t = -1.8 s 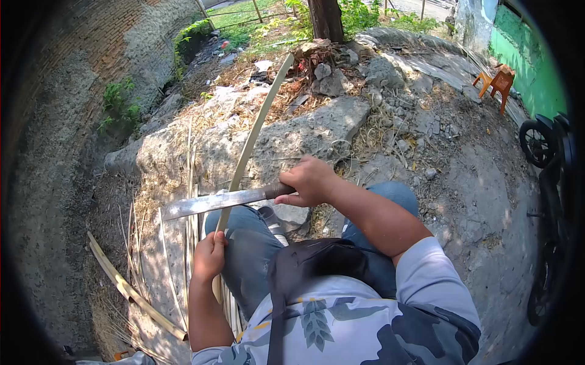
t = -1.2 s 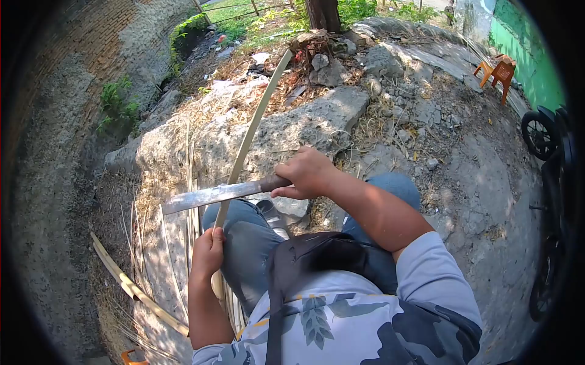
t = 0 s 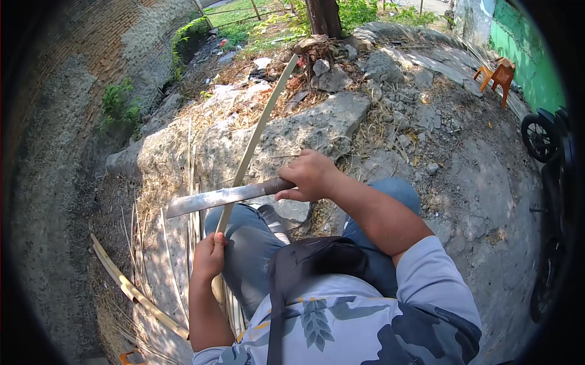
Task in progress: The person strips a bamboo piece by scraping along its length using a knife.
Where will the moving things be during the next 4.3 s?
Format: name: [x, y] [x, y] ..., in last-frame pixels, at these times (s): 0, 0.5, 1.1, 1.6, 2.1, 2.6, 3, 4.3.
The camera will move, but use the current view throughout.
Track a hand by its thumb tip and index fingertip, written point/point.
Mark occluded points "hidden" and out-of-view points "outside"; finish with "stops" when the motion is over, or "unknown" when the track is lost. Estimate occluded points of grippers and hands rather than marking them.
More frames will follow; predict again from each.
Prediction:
long knife with brown handle: [233, 195] [238, 177] [243, 171] [259, 133] [240, 189] [245, 167] [276, 105] [273, 120]
long flat bamboo strip: [242, 169] [242, 164] [242, 162] [244, 165] [243, 168] [243, 161] [248, 165] [240, 198]
left hand: [221, 232]/[224, 244] [219, 232]/[225, 245] [217, 232]/[224, 246] [217, 231]/[224, 245] [218, 232]/[223, 245] [218, 232]/[223, 245] [220, 233]/[223, 245] [209, 290]/[214, 300]
right hand: [279, 197]/[292, 179] [286, 184]/[302, 169] [291, 181]/[307, 166] [302, 153]/[320, 145] [288, 189]/[298, 170] [293, 177]/[305, 161] [315, 133]/[329, 128] [310, 142]/[325, 138]

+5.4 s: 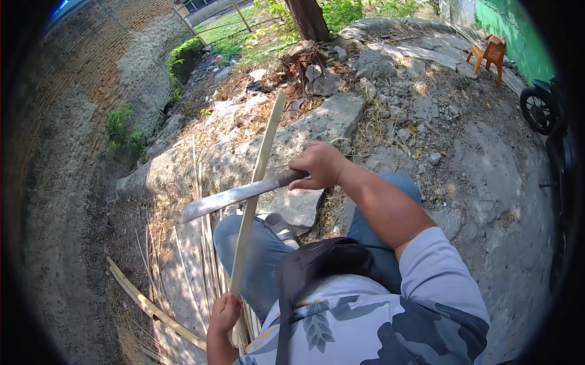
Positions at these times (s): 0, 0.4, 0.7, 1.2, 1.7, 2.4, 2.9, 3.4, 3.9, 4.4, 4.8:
long knife with brown handle: [244, 193] [239, 180] [250, 151] [241, 220] [239, 190] [235, 198] [265, 144] [259, 139] [237, 203] [262, 131] [254, 132]
long flat bamboo strip: [251, 203] [244, 194] [243, 197] [256, 189] [250, 191] [240, 187] [250, 200] [242, 201] [238, 189] [235, 198] [232, 194]
left hand: [228, 292]/[239, 302] [229, 285]/[242, 296] [228, 287]/[240, 297] [238, 280]/[248, 290] [233, 283]/[243, 292] [231, 284]/[241, 291] [230, 289]/[239, 298] [225, 295]/[235, 305] [229, 286]/[240, 294] [226, 293]/[234, 302] [228, 291]/[237, 300]
right hand: [292, 189]/[299, 171] [288, 185]/[301, 169] [296, 167]/[310, 155] [285, 207]/[294, 188] [287, 193]/[300, 174] [286, 197]/[300, 178] [301, 158]/[319, 150] [301, 159]/[317, 147] [286, 197]/[297, 179] [303, 151]/[318, 144] [297, 155]/[312, 152]

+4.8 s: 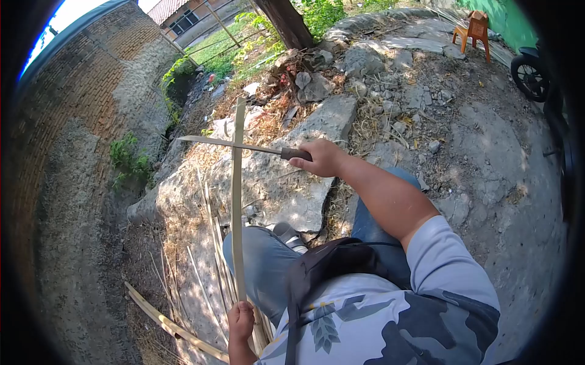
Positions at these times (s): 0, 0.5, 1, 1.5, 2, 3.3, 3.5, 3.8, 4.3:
long knife with brown handle: [247, 147] [247, 172] [241, 185] [260, 133] [243, 202] [258, 131] [241, 163] [244, 201] [246, 150]
long flat bamboo strip: [236, 208] [241, 208] [255, 205] [261, 210] [253, 209] [253, 207] [244, 201] [250, 205] [255, 200]
right hand: [290, 164]/[304, 159] [290, 173]/[303, 159] [287, 187]/[299, 171] [299, 150]/[316, 142] [287, 195]/[299, 177] [298, 150]/[314, 142] [289, 172]/[304, 159] [288, 194]/[299, 176] [291, 164]/[307, 154]

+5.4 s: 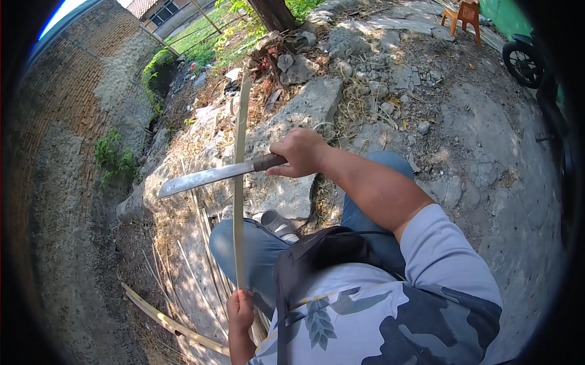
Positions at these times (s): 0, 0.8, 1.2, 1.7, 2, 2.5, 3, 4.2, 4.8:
long knife with brown handle: [222, 172] [224, 161] [225, 181] [226, 161] [226, 170] [228, 146] [232, 142] [225, 163] [225, 180]
long flat bamboo strip: [239, 193] [241, 193] [241, 195] [243, 194] [242, 194] [243, 196] [250, 203] [229, 189] [239, 189]
right hand: [271, 174]/[283, 157] [271, 165]/[287, 151] [271, 179]/[284, 161] [272, 165]/[287, 151] [271, 170]/[286, 155] [274, 155]/[291, 143] [277, 149]/[292, 137] [273, 161]/[289, 146] [271, 175]/[284, 157]

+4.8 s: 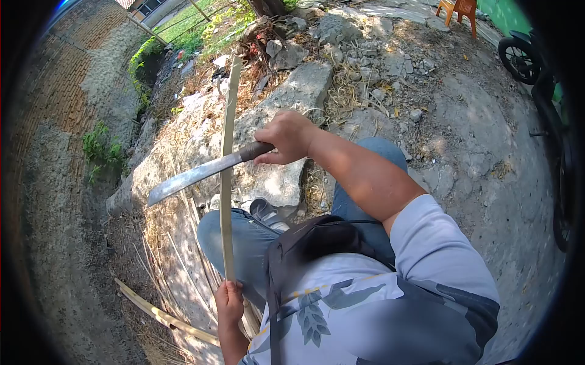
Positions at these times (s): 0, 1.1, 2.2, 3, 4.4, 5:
long knife with brown handle: [210, 169] [214, 121] [214, 154] [214, 152] [218, 116] [214, 131]
left hand: [229, 280]/[240, 287] [234, 281]/[245, 287] [238, 280]/[246, 286] stops
right hand: [258, 162]/[272, 143] [261, 136]/[281, 125] [259, 155]/[273, 140] [259, 154]/[274, 139] [263, 127]/[283, 116] [262, 141]/[280, 129]

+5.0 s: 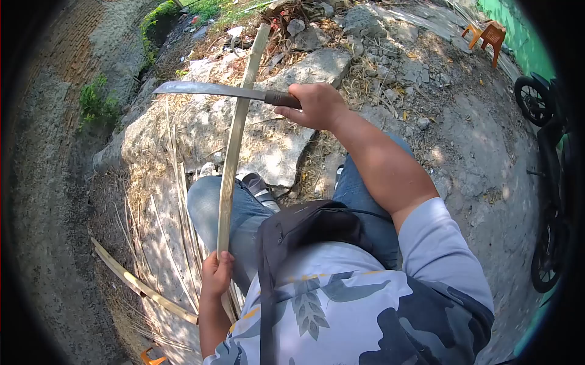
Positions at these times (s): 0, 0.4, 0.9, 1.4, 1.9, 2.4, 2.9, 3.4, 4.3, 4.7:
long knife with brown handle: [229, 91] [219, 127] [216, 174] [222, 113] [225, 116] [218, 183] [214, 137] [237, 94] [223, 105] [220, 178]
long flat bamboo strip: [233, 148] [228, 152] [230, 154] [228, 150] [229, 151] [236, 155] [225, 148] [228, 148] [221, 148] [226, 147]
right hand: [277, 112]/[298, 103] [272, 127]/[285, 111] [265, 162]/[273, 142] [273, 127]/[290, 112] [279, 123]/[292, 110] [271, 158]/[270, 146] [281, 135]/[283, 126] [299, 113]/[302, 106] [287, 122]/[290, 115] [282, 147]/[280, 141]

